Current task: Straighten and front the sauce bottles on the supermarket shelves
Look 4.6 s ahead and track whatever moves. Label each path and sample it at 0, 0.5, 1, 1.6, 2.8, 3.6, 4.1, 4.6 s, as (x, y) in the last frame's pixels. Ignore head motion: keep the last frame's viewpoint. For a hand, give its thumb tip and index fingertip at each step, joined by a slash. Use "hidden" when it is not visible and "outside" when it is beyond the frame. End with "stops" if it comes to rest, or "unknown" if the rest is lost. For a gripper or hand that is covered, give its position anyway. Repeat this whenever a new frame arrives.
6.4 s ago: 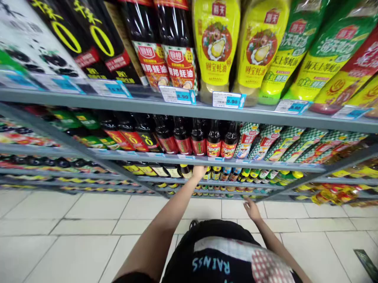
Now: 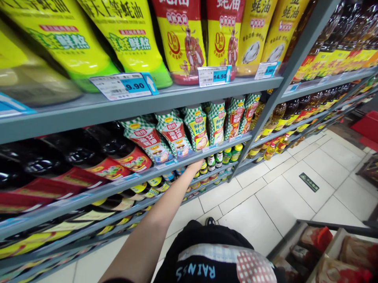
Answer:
left hand: (205, 159)/(205, 154) (206, 157)/(204, 155) (207, 163)/(203, 156) outside/(161, 271) unknown

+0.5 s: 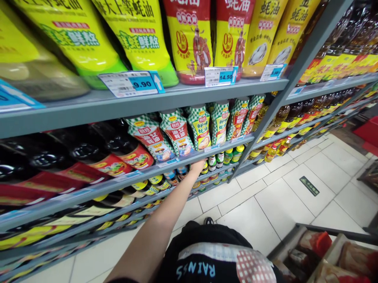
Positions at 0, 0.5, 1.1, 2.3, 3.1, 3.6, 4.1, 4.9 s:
small sauce bottle with yellow-green label: (196, 171) (194, 170) (190, 168) (190, 168) (190, 168) (190, 168) (190, 168) (188, 172)
small sauce bottle with blue label: (182, 171) (182, 171) (182, 171) (182, 171) (179, 174) (178, 175) stops
left hand: (207, 157)/(206, 155) (208, 163)/(205, 156) (153, 281)/(158, 270) unknown

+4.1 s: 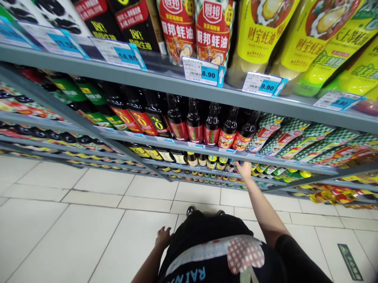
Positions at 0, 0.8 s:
right hand: (237, 160)/(240, 159) (246, 155)/(249, 152)

